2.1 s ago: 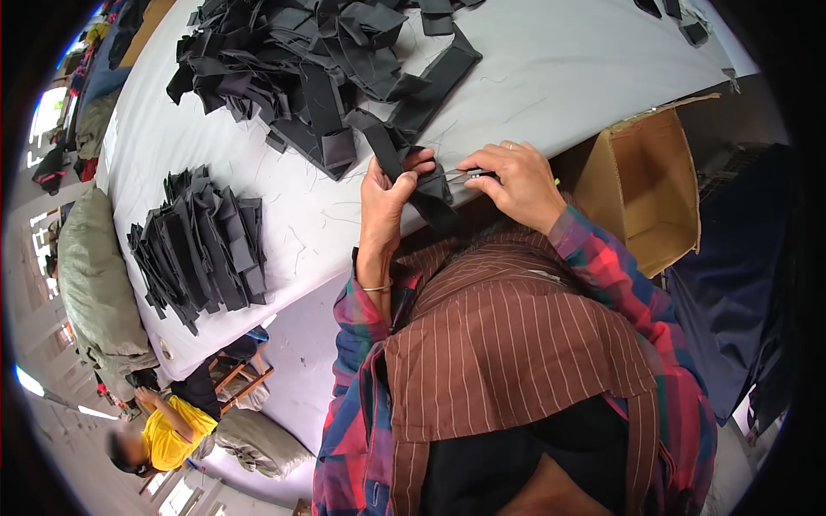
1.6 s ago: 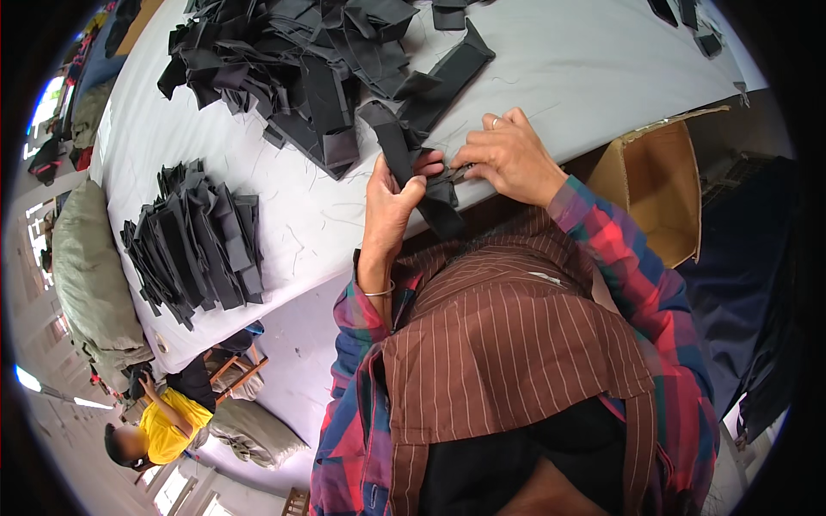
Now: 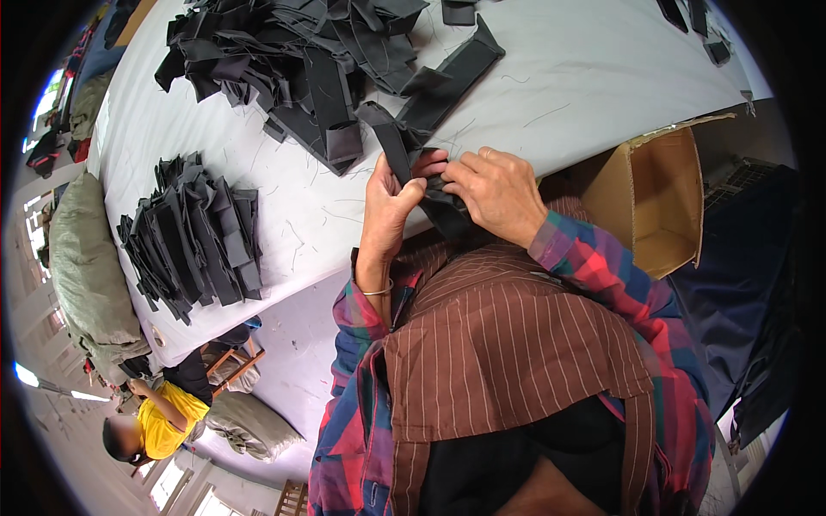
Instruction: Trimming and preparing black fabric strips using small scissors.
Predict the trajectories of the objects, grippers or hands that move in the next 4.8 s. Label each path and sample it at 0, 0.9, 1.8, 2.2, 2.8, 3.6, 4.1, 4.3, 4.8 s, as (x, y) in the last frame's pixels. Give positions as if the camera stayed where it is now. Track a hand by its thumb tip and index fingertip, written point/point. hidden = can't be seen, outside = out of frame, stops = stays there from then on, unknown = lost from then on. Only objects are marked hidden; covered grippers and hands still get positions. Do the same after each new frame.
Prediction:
small thread scissors: (447, 184) (471, 135) (447, 214) (476, 217) (497, 217) (515, 181) (369, 71) (357, 61) (399, 92)
black fabric strip: hidden hidden hidden (386, 41) (382, 27) (339, 101) (367, 162) (368, 166) (358, 203)
right hand: (452, 186)/(455, 179) (466, 151)/(460, 127) (437, 228)/(433, 215) (467, 224)/(460, 212) (483, 224)/(476, 211) (498, 198)/(496, 162) (380, 73)/(363, 58) (367, 61)/(355, 56) (382, 105)/(377, 95)

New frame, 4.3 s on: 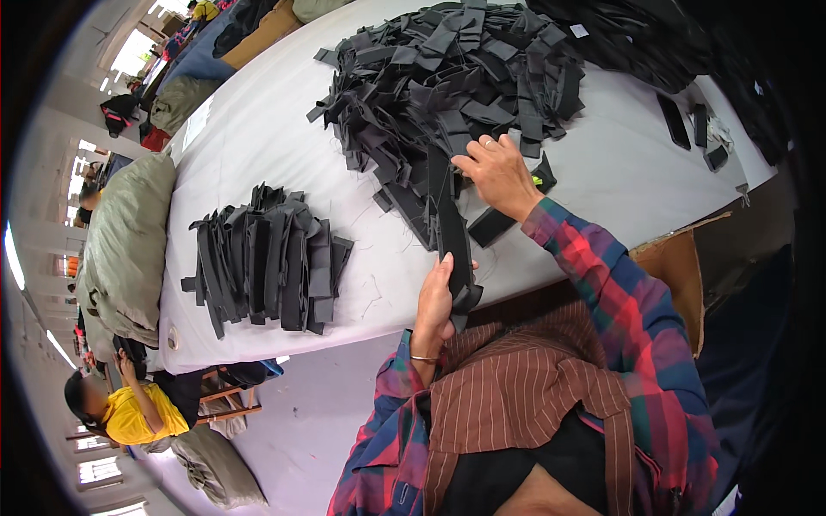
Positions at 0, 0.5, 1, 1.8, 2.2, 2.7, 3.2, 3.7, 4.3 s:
small thread scissors: (463, 168) (489, 198) (489, 243) (487, 254) (487, 257) (496, 292) (493, 290) (505, 292) (526, 267)
black fabric strip: (453, 248) (442, 271) (459, 286) (472, 291) (475, 296) (473, 287) (479, 291) (471, 286) (483, 303)
left hand: (442, 253)/(467, 261) (445, 282)/(454, 268) (461, 308)/(467, 286) (476, 315)/(477, 290) (477, 321)/(480, 291) (482, 316)/(486, 294) (489, 319)/(490, 297) (477, 312)/(479, 291) (461, 327)/(472, 292)
right hand: (470, 170)/(463, 164) (476, 204)/(474, 196) (490, 249)/(489, 238) (487, 257)/(490, 249) (487, 258)/(490, 252) (498, 293)/(501, 283) (499, 288)/(502, 280) (510, 298)/(510, 287) (519, 282)/(506, 260)

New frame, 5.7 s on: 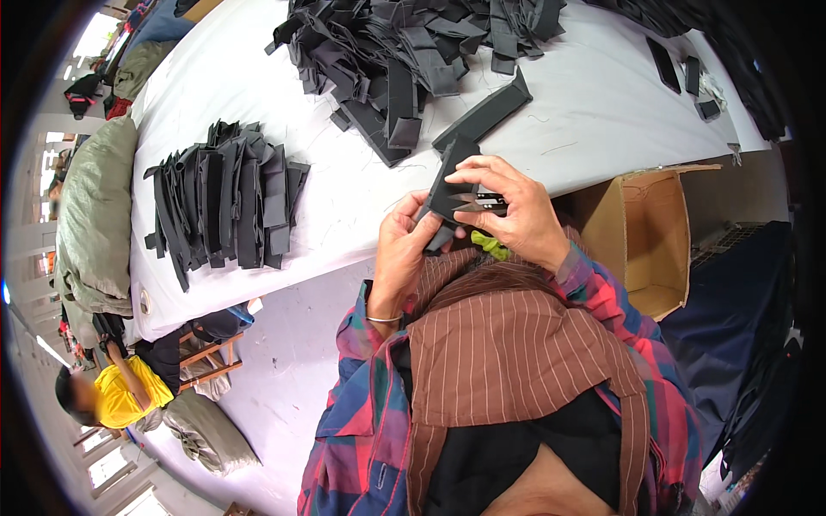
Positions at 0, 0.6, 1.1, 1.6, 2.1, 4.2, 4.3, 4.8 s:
small thread scissors: (481, 203) (486, 204) (499, 198) (516, 161) (481, 207) (487, 194) (487, 193) (480, 199)
black fabric strip: (447, 191) (437, 193) (445, 210) (453, 211) (440, 213) (444, 208) (444, 206) (442, 186)
left hand: (441, 209)/(446, 193) (437, 210)/(424, 207) (439, 216)/(436, 215) (439, 214)/(445, 205) (431, 208)/(433, 195) (438, 220)/(434, 205) (436, 218)/(431, 203) (425, 214)/(428, 209)
right hand: (459, 214)/(457, 181) (472, 226)/(466, 188) (483, 207)/(466, 180) (491, 167)/(483, 144) (479, 218)/(481, 200) (484, 203)/(483, 185) (483, 203)/(483, 184) (474, 213)/(472, 187)

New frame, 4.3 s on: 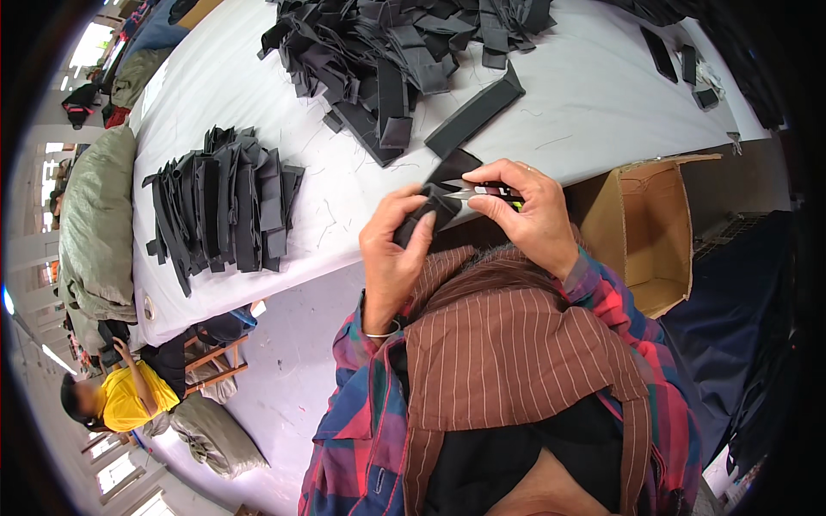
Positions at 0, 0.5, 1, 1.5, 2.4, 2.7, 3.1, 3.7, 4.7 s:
small thread scissors: (479, 190) (472, 195) (469, 212) (453, 208) (497, 217) (477, 204) (502, 204) (497, 206) (476, 233)
black fabric strip: (436, 204) (436, 184) (446, 192) (452, 178) (449, 187) (437, 187) (417, 187) (428, 201) (419, 188)
left hand: (428, 216)/(423, 202) (419, 213)/(422, 207) (414, 212)/(431, 211) (445, 222)/(445, 209) (458, 212)/(456, 198) (442, 215)/(441, 196) (438, 210)/(429, 188) (430, 205)/(425, 182) (435, 207)/(423, 182)
right hand: (475, 200)/(474, 180) (467, 210)/(464, 184) (460, 225)/(451, 202) (457, 211)/(453, 198) (469, 234)/(473, 225) (456, 215)/(461, 200) (490, 215)/(486, 188) (497, 217)/(498, 197) (474, 240)/(483, 225)

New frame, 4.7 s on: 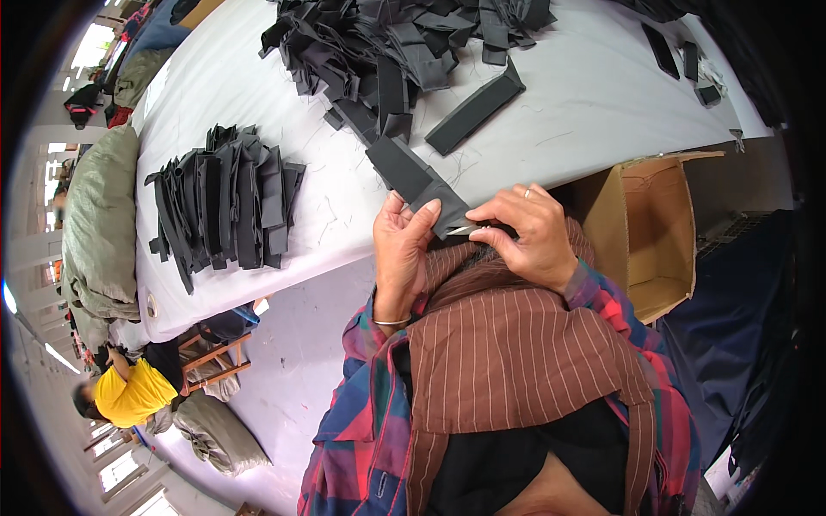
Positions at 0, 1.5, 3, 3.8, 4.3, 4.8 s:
small thread scissors: (475, 228) (481, 163) (476, 164) (478, 163) (487, 165) (459, 145)
black fabric strip: (418, 184) (449, 224) (458, 224) (451, 226) (448, 226) (454, 212)
left hand: (434, 202)/(422, 178) (432, 182)/(444, 174) (441, 180)/(458, 175) (423, 172)/(446, 177) (419, 173)/(438, 169) (426, 170)/(439, 163)
right hand: (473, 235)/(482, 221) (484, 172)/(478, 152) (479, 165)/(478, 164) (470, 176)/(469, 151) (479, 176)/(477, 152) (450, 151)/(455, 149)

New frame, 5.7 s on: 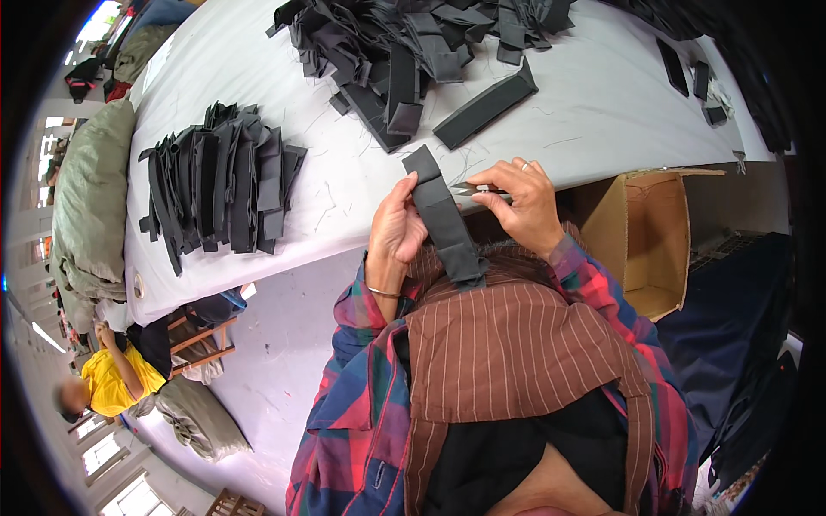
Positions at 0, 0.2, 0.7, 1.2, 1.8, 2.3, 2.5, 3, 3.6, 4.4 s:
small thread scissors: (478, 190) (463, 197) (447, 206) (477, 168) (479, 214) (483, 186) (478, 181) (470, 177) (474, 172) (517, 250)
black fabric strip: (444, 217) (449, 218) (452, 221) (456, 217) (461, 238) (461, 237) (466, 236) (467, 234) (469, 233) (479, 192)
left hand: (410, 174)/(427, 173) (416, 170)/(430, 170) (418, 171)/(432, 168) (436, 180)/(447, 172) (447, 208)/(433, 198) (453, 198)/(439, 184) (459, 199)/(448, 182) (459, 197)/(450, 181) (470, 209)/(456, 176) (442, 199)/(429, 202)
right hand: (476, 195)/(475, 184) (463, 205)/(463, 189) (454, 213)/(453, 198) (463, 179)/(467, 156) (473, 212)/(465, 204) (486, 199)/(480, 182) (488, 183)/(485, 169) (484, 179)/(481, 169) (483, 180)/(482, 170) (506, 230)/(494, 220)

